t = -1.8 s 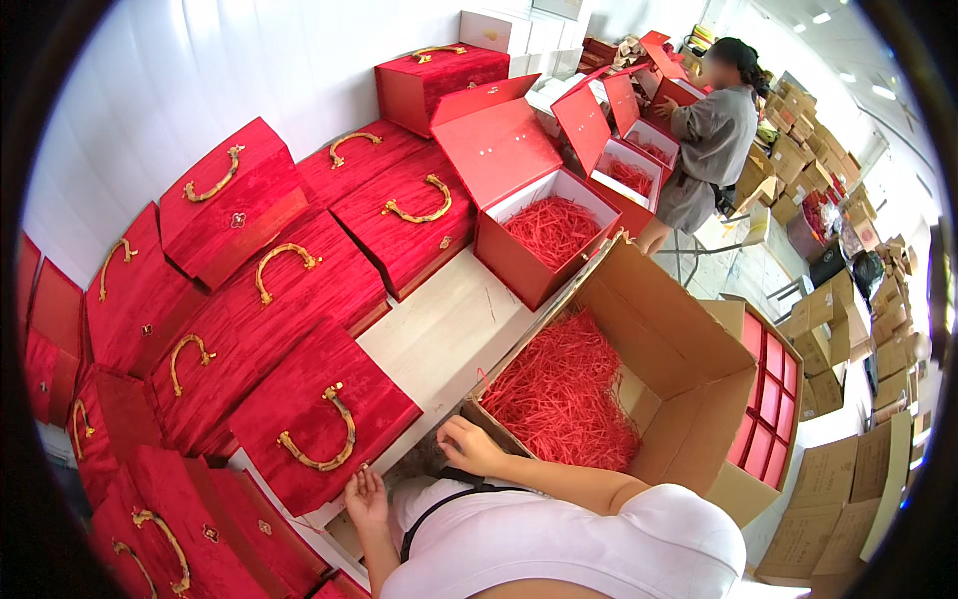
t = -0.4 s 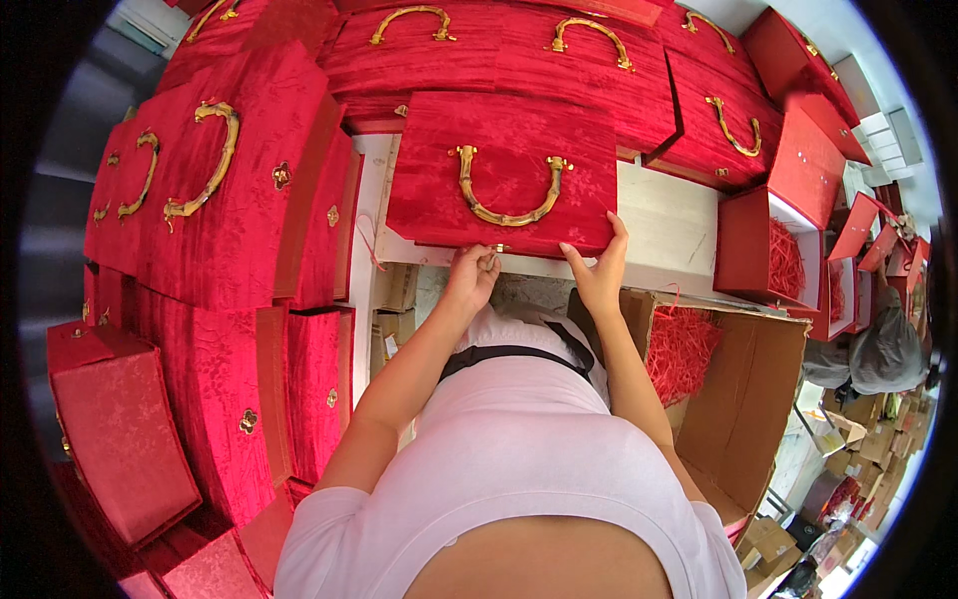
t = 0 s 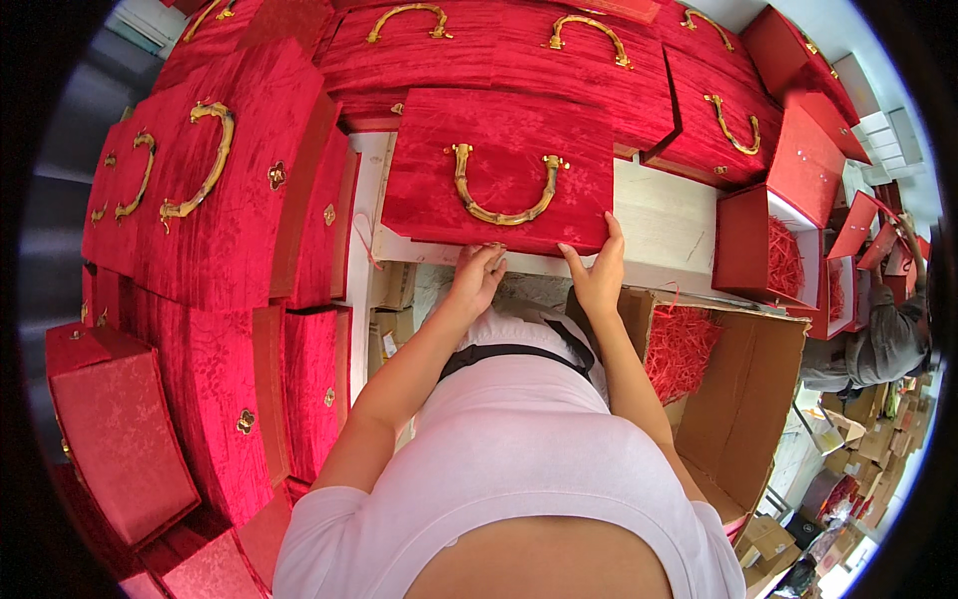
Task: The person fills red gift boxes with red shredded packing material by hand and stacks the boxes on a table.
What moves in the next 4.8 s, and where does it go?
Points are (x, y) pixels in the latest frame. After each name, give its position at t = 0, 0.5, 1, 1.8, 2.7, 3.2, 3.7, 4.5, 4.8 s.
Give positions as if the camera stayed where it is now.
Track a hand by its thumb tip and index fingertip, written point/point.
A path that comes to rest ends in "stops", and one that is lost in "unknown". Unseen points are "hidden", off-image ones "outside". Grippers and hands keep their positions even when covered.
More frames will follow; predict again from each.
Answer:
red velvet gift box with gold handle: (501, 169) (501, 187) (504, 172) (509, 172) (539, 187) stops
bunch of red shredded paper: hidden hidden hidden hidden hidden (630, 389) (701, 445) (729, 432) (726, 377)
left hand: (493, 248)/(487, 244) (492, 268)/(487, 258) (495, 246)/(488, 208) (483, 259)/(483, 251) (409, 276)/(426, 258) (452, 277)/(469, 263) (518, 281)/(539, 277) (700, 438)/(739, 400) (687, 393)/(701, 373)
right hand: (564, 246)/(611, 216) (569, 252)/(619, 215) (730, 120)/(687, 92) (548, 102)/(570, 63) (587, 353)/(605, 363) (636, 396)/(638, 388) (694, 463)/(705, 447) (729, 436)/(747, 406) (727, 390)/(739, 377)

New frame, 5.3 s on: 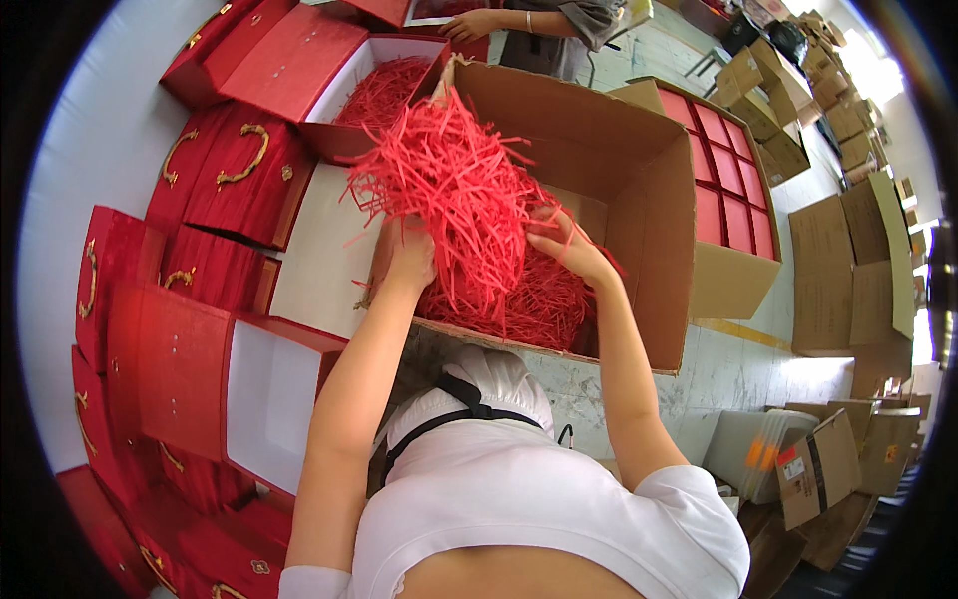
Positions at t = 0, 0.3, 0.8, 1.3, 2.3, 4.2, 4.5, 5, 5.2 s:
bunch of red shredded paper: (446, 187) (399, 146) (175, 377) (280, 407) (312, 393) stops
left hand: (428, 206)/(438, 189) (355, 164)/(379, 150) (155, 447)/(150, 424) (277, 422)/(238, 413) (329, 448)/(320, 440) (288, 447)/(272, 426) (279, 490)/(273, 481) (339, 436)/(337, 431) (333, 440)/(332, 433)
right hand: (531, 241)/(534, 217) (570, 258)/(573, 240) (500, 236)/(494, 223) (389, 232)/(383, 227) (324, 349)/(320, 354) (343, 318)/(324, 303) (364, 271)/(358, 268) (342, 386)/(342, 394) (345, 384)/(344, 388)

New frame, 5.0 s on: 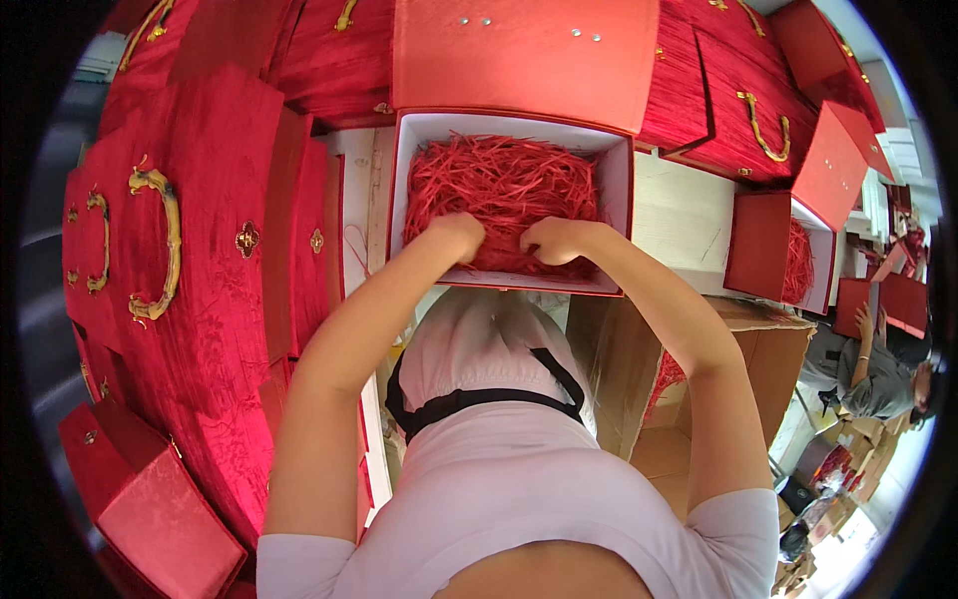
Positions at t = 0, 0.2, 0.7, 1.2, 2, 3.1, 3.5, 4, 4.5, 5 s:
red velvet gift box with gold handle: (512, 187) (512, 187) (512, 187) (512, 187) (507, 194) (719, 232) (764, 244) (793, 247) (802, 257) (802, 257)
bunch of red shredded paper: (501, 199) (503, 204) (503, 212) (507, 215) (803, 263) stops
left hand: (461, 253)/(461, 245) (452, 246)/(456, 237) (478, 228)/(473, 196) (456, 181)/(443, 156) (397, 246)/(383, 201) (654, 281)/(641, 233) (713, 269)/(699, 215) (766, 262)/(756, 232) (703, 255)/(712, 257) (322, 347)/(313, 300)
right hand: (533, 256)/(515, 250) (537, 261)/(524, 252) (525, 249)/(533, 207) (550, 189)/(579, 166) (595, 184)/(595, 173) (618, 426)/(639, 424) (599, 441)/(609, 449) (607, 435)/(611, 449) (634, 413)/(639, 412) (549, 252)/(549, 246)

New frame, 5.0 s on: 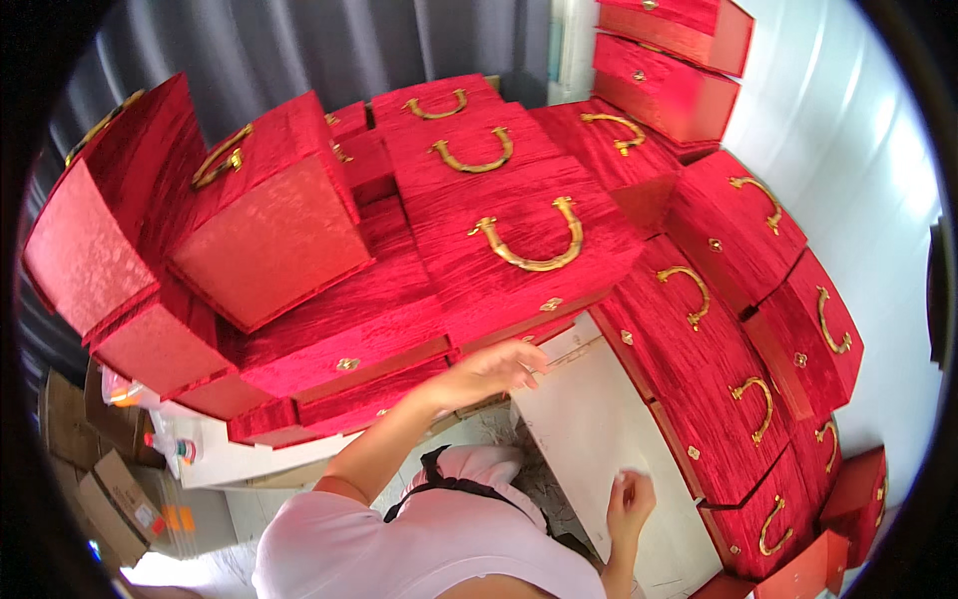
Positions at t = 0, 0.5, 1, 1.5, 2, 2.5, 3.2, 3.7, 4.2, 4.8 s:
red velvet gift box with gold handle: (524, 247) (514, 258) (547, 287) (625, 398) (607, 458) (626, 460) (623, 458) (621, 450) (645, 472) (643, 440)
left hand: (529, 381)/(548, 362) (437, 362)/(442, 340) (470, 407)/(461, 368) (490, 441)/(497, 430) (506, 438)/(512, 420) (535, 421)/(535, 399) (543, 437)/(553, 409) (538, 429)/(546, 409) (556, 446)/(571, 434) (570, 461)/(576, 458)
right hand: (618, 477)/(621, 475) (558, 292)/(559, 248) (591, 365)/(590, 363) (587, 500)/(589, 501) (559, 510)/(569, 506) (589, 501)/(600, 493) (574, 493)/(567, 496) (576, 493)/(564, 487) (623, 499)/(667, 477) (692, 401)/(717, 387)

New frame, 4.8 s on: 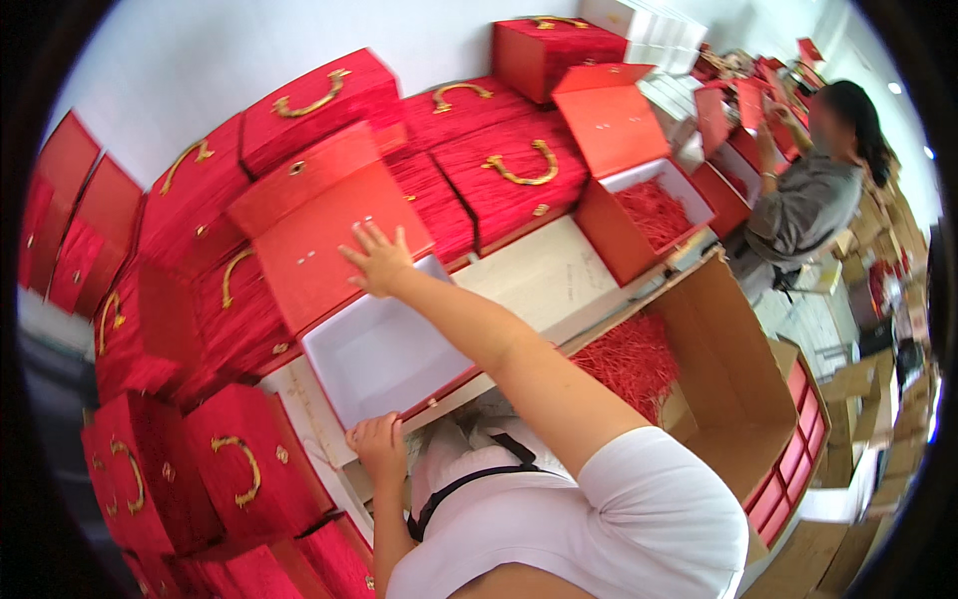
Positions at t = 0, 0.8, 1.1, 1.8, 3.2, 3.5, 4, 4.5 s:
bunch of red shredded paper: hidden hidden (589, 440) (636, 403) (665, 381) (663, 393) (664, 404) (652, 401)
left hand: (397, 423)/(395, 415) (352, 442)/(352, 426) (355, 451)/(358, 433) (425, 410)/(432, 396) (424, 401)/(430, 389) (423, 401)/(430, 390) (503, 405)/(514, 402) (633, 447)/(645, 414)
right hand: (351, 279)/(345, 245) (620, 418)/(650, 420) (563, 443)/(573, 442) (657, 427)/(667, 414) (706, 403)/(711, 373) (714, 407)/(714, 377) (707, 422)/(717, 386) (652, 436)/(670, 418)

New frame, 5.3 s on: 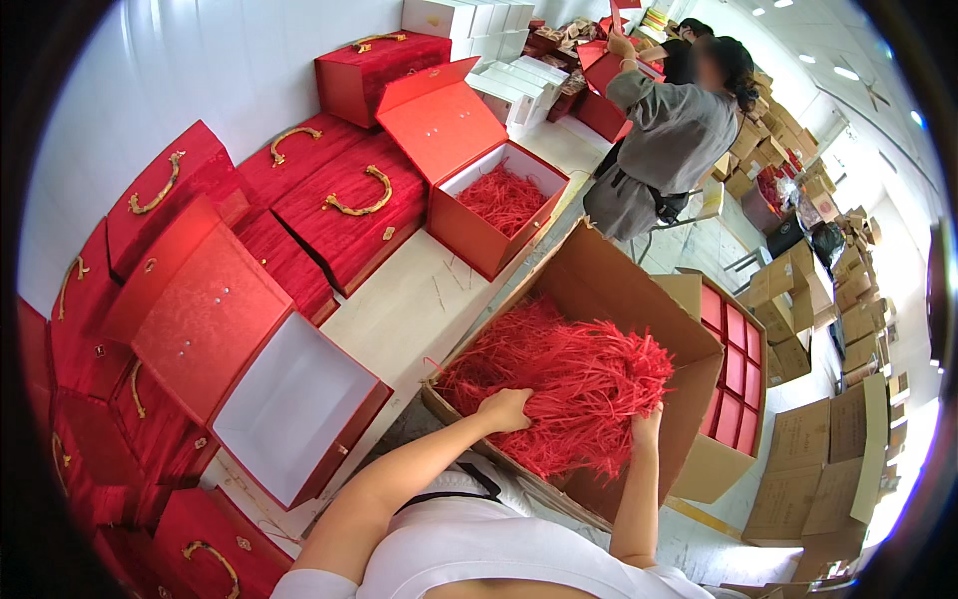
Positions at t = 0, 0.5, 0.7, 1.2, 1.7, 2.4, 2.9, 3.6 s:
bunch of red shredded paper: (596, 386) (661, 359) (663, 350) (678, 348) (642, 342) (527, 354) (537, 365) (424, 274)
left hand: (525, 423)/(526, 393) (504, 417)/(508, 399) (505, 423)/(508, 401) (525, 398)/(533, 386) (574, 378)/(551, 288) (529, 367)/(539, 346) (541, 323)/(546, 306) (354, 267)/(353, 224)
right hand: (631, 394)/(637, 381) (708, 378)/(712, 367) (715, 360)/(722, 348) (724, 352)/(734, 337) (687, 342)/(701, 323) (588, 363)/(597, 339) (581, 338)/(571, 319) (446, 279)/(479, 218)

